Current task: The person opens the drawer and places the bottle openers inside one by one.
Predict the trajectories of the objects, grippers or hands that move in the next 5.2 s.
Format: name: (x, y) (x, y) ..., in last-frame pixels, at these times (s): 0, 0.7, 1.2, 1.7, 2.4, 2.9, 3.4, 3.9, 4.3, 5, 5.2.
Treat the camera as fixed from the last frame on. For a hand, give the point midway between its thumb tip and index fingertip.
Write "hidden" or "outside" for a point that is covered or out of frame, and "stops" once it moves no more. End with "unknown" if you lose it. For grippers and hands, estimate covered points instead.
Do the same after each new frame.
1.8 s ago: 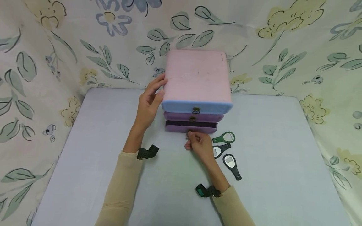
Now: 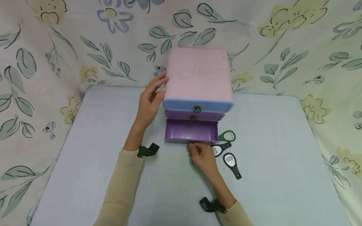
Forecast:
right hand: (189, 149) (188, 151) (189, 153) (189, 153) (200, 162) (214, 165) (230, 165) (234, 166) (232, 163) (229, 161) (229, 161)

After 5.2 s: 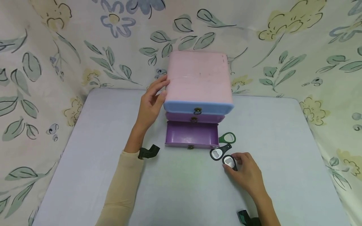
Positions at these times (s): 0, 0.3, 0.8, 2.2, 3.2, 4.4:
black bottle opener: (231, 164) (231, 164) (231, 164) (233, 164) (225, 150) (195, 134)
right hand: (229, 162) (229, 162) (228, 162) (232, 165) (225, 151) (195, 135)

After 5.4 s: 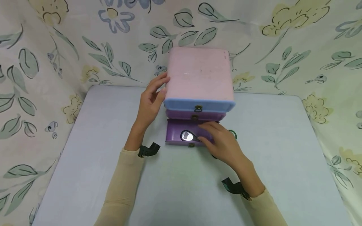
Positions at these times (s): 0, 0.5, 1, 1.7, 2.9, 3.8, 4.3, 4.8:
right hand: (199, 133) (203, 133) (214, 136) (221, 144) (218, 154) (217, 154) (219, 157) (221, 158)

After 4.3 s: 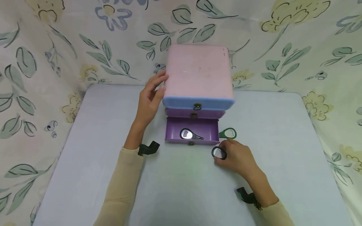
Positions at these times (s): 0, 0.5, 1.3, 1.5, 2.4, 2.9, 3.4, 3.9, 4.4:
dark navy bottle opener: (221, 153) (220, 154) (222, 155) (222, 155) (217, 157) (212, 148) (204, 140) (199, 133) (194, 131)
right hand: (219, 155) (220, 156) (220, 156) (219, 156) (213, 158) (208, 150) (201, 141) (195, 135) (190, 133)

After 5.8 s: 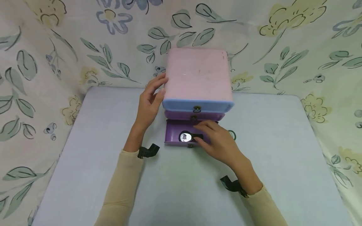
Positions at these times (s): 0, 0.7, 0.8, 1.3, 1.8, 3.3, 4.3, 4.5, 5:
green bottle opener: (232, 134) (232, 134) (232, 134) (232, 134) (232, 134) (228, 139) (228, 142) (228, 142) (232, 139)
right hand: (195, 134) (202, 135) (203, 135) (212, 136) (221, 135) (229, 141) (233, 147) (233, 146) (234, 143)

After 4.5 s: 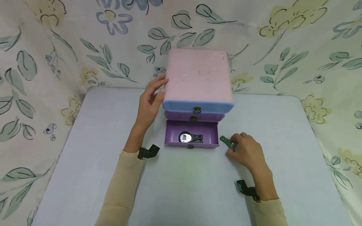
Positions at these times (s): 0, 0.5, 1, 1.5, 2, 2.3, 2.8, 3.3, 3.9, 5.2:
green bottle opener: (228, 143) (232, 140) (232, 139) (221, 140) (207, 139) (198, 137) (192, 135) (193, 133) stops
right hand: (232, 147) (234, 144) (232, 141) (222, 143) (207, 142) (199, 141) (194, 137) (194, 135) (193, 141) (193, 154)

